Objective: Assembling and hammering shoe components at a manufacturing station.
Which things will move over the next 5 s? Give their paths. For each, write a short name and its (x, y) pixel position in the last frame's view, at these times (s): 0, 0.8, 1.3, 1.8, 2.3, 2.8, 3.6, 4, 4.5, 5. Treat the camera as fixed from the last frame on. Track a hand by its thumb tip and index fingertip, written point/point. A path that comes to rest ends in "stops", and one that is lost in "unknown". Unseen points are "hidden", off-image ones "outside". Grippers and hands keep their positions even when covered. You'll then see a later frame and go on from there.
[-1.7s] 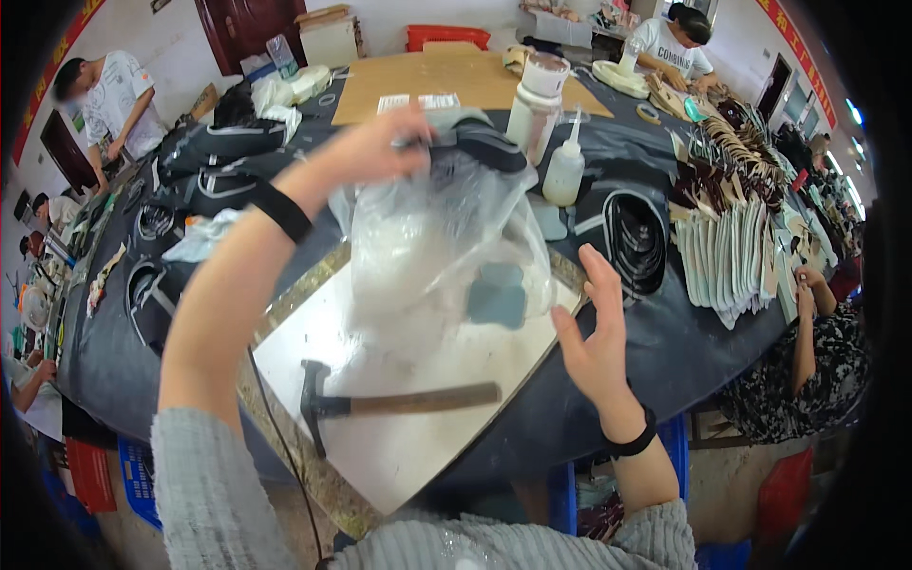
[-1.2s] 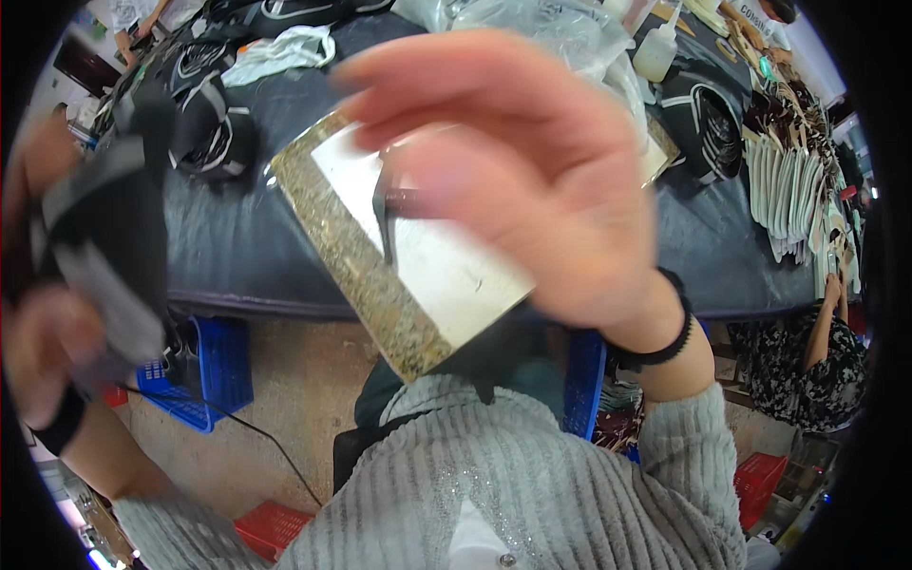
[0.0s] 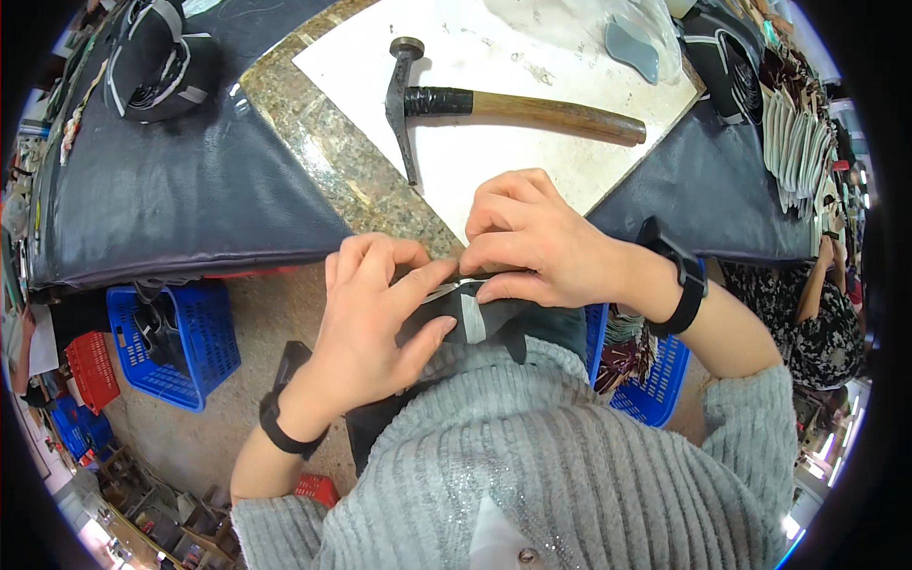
wooden-handled hammer: (482, 104) (482, 104) (482, 104) (522, 103) (555, 300) (555, 294) (549, 304) (550, 302) (554, 310) (546, 196)
black shoe upper with gray trim: (467, 313) (485, 323) (489, 324) (494, 315) (490, 329) (489, 328) (474, 328) (471, 325) (419, 329) (421, 352)
left hand: (434, 326)/(441, 270) (457, 314)/(459, 287) (458, 314)/(461, 299) (455, 317)/(462, 302) (459, 311)/(461, 300) (466, 314)/(452, 299) (439, 315)/(427, 293) (437, 295)/(441, 288) (399, 291)/(379, 264) (443, 399)/(430, 371)
right hand: (488, 300)/(479, 269) (504, 305)/(493, 266) (518, 289)/(506, 285) (528, 157)/(550, 146) (565, 313)/(599, 284) (569, 314)/(601, 283) (563, 318)/(593, 284) (562, 317)/(595, 284) (566, 320)/(591, 289) (534, 322)/(517, 267)

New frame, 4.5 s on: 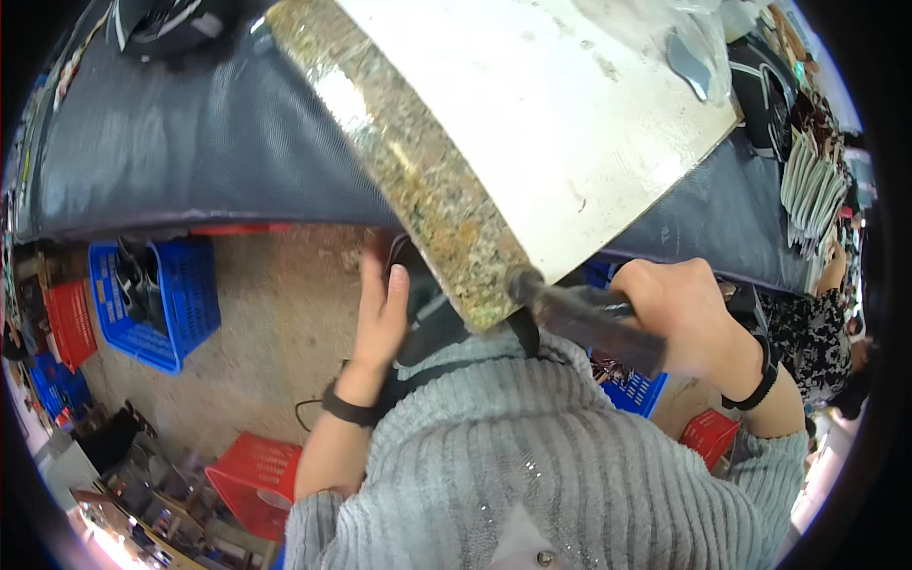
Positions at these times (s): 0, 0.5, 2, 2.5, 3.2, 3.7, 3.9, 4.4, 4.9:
wooden-handled hammer: (593, 315) (636, 200) (605, 325) (613, 321) (595, 317) (661, 310) (654, 301) (620, 310) (601, 321)
black shoe upper with gray trim: (430, 311) (448, 348) (443, 308) (439, 310) (438, 311) (452, 315) (458, 316) (469, 336) (462, 304)
left hand: (419, 269)/(397, 236) (473, 402)/(462, 369) (479, 331)/(504, 298) (483, 332)/(495, 298) (482, 330)/(484, 301) (462, 324)/(457, 295) (463, 314)/(460, 239) (429, 316)/(404, 296) (480, 345)/(480, 331)
right hand: (600, 326)/(631, 298) (596, 333)/(587, 273) (618, 352)/(653, 327) (610, 345)/(652, 325) (599, 338)/(635, 316) (653, 349)/(652, 317) (639, 346)/(646, 324) (599, 340)/(624, 314) (585, 339)/(625, 318)

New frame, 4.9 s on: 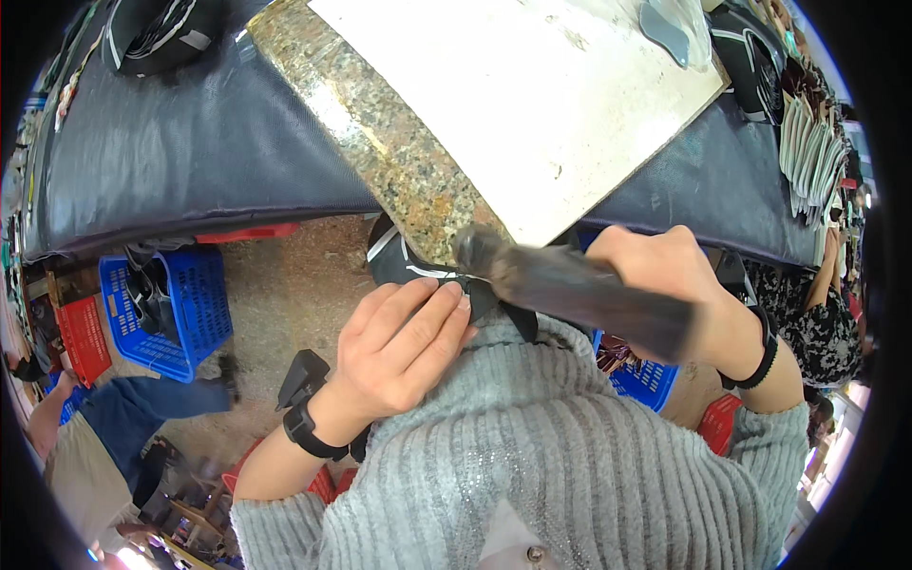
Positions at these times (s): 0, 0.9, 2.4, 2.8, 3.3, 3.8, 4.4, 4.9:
wooden-handled hammer: (587, 291) (532, 283) (753, 132) stops
black shoe upper with gray trim: (442, 282) (430, 278) (33, 276) (538, 29) (521, 143) (521, 242) (611, 149) (710, 194)
right hand: (568, 308)/(609, 283) (547, 302)/(587, 272) (629, 124)/(499, 101) (656, 18)/outside (531, 98)/(470, 30) (596, 55)/(564, 78) (683, 79)/(661, 62) (751, 107)/(734, 97)

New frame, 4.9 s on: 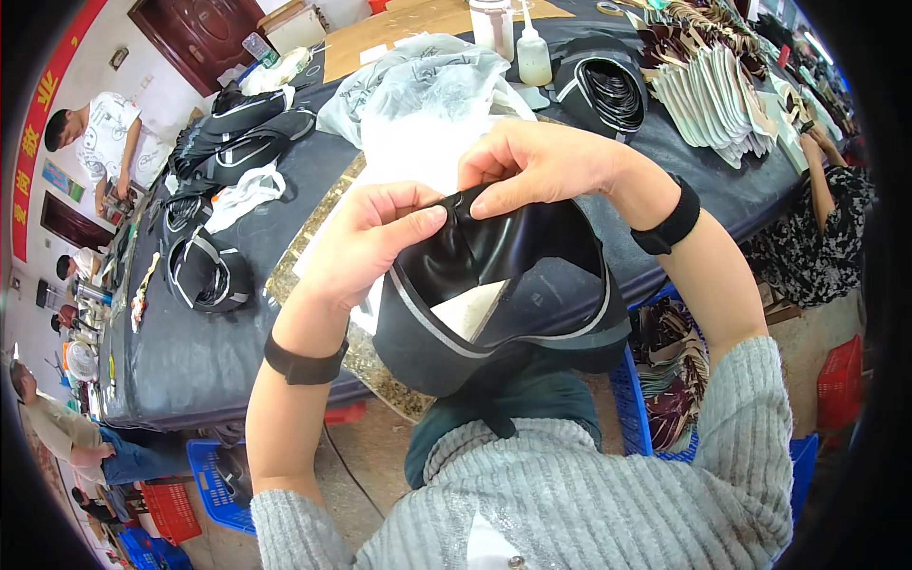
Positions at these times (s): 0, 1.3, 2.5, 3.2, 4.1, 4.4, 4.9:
black shoe upper with gray trim: (492, 292) (491, 259) (406, 302) (415, 298) (417, 367) (417, 373) (441, 371)
left hand: (444, 216)/(456, 216) (427, 202)/(444, 187) (394, 294)/(402, 299) (403, 280)/(402, 296) (379, 300)/(386, 284) (381, 303)/(384, 294) (382, 284)/(395, 298)
right hand: (477, 219)/(479, 216) (493, 176)/(469, 177) (415, 277)/(421, 246) (414, 272)/(417, 247) (418, 281)/(411, 286) (415, 285)/(417, 293) (424, 287)/(429, 297)

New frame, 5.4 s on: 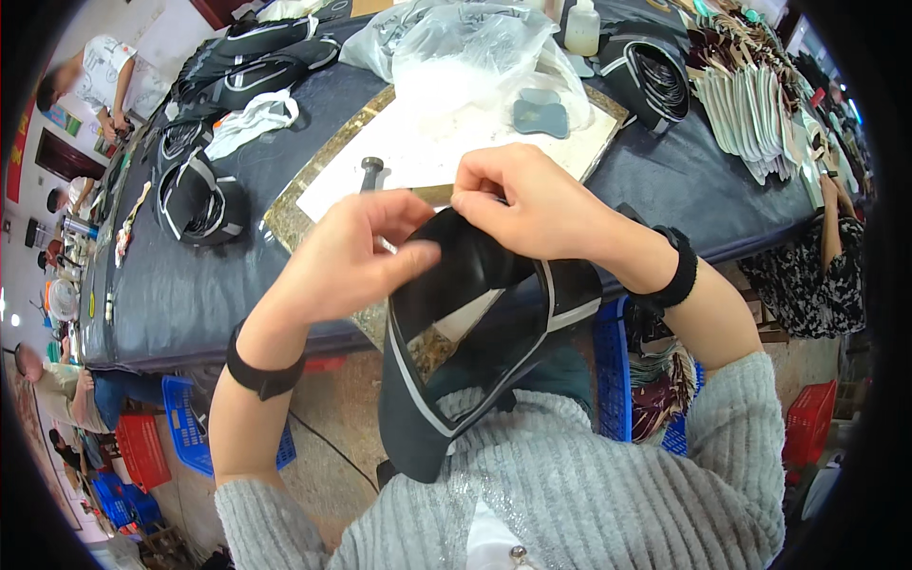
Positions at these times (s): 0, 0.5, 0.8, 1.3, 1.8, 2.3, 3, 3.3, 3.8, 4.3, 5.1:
black shoe upper with gray trim: (470, 321) (551, 130) (626, 102) (756, 63) (693, 60) (645, 90) (637, 72) (632, 58) stops
black shoe upper with gray trim: (200, 202) (200, 202) (200, 202) (200, 202) (200, 202) (200, 202) (200, 202) (200, 202) (188, 59) (383, 193) (416, 190)
left hand: (425, 245)/(421, 247) (456, 156)/(457, 113) (556, 32)/outside (532, 30)/outside unknown
right hand: (460, 203)/(474, 206) (659, 101)/(673, 97) (686, 202)/(693, 165) (777, 92)/(757, 42) (746, 68)/(739, 48) (691, 103)/(693, 107) (669, 112)/(675, 88) (698, 109)/(713, 82) (509, 120)/(460, 110) (342, 234)/(323, 201) (341, 216)/(336, 206)

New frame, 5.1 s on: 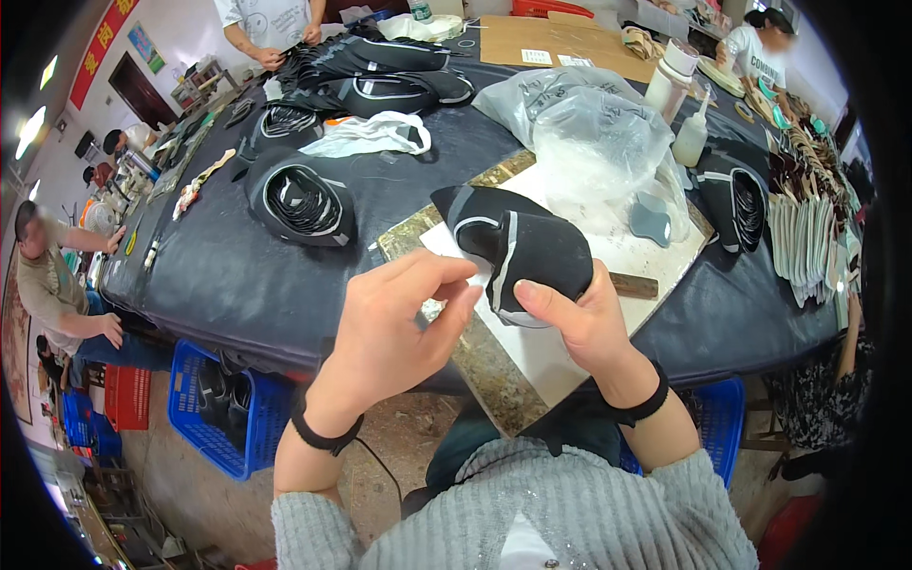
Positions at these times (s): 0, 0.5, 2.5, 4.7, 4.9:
black shoe upper with gray trim: (520, 254) (516, 247) (619, 248) stops
left hand: (468, 291)/(471, 278) (473, 302)/(472, 289) (275, 146)/(270, 136) (264, 235)/(256, 207) (241, 218)/(227, 191)
right hand: (522, 283)/(512, 269) (510, 300)/(504, 288) unknown

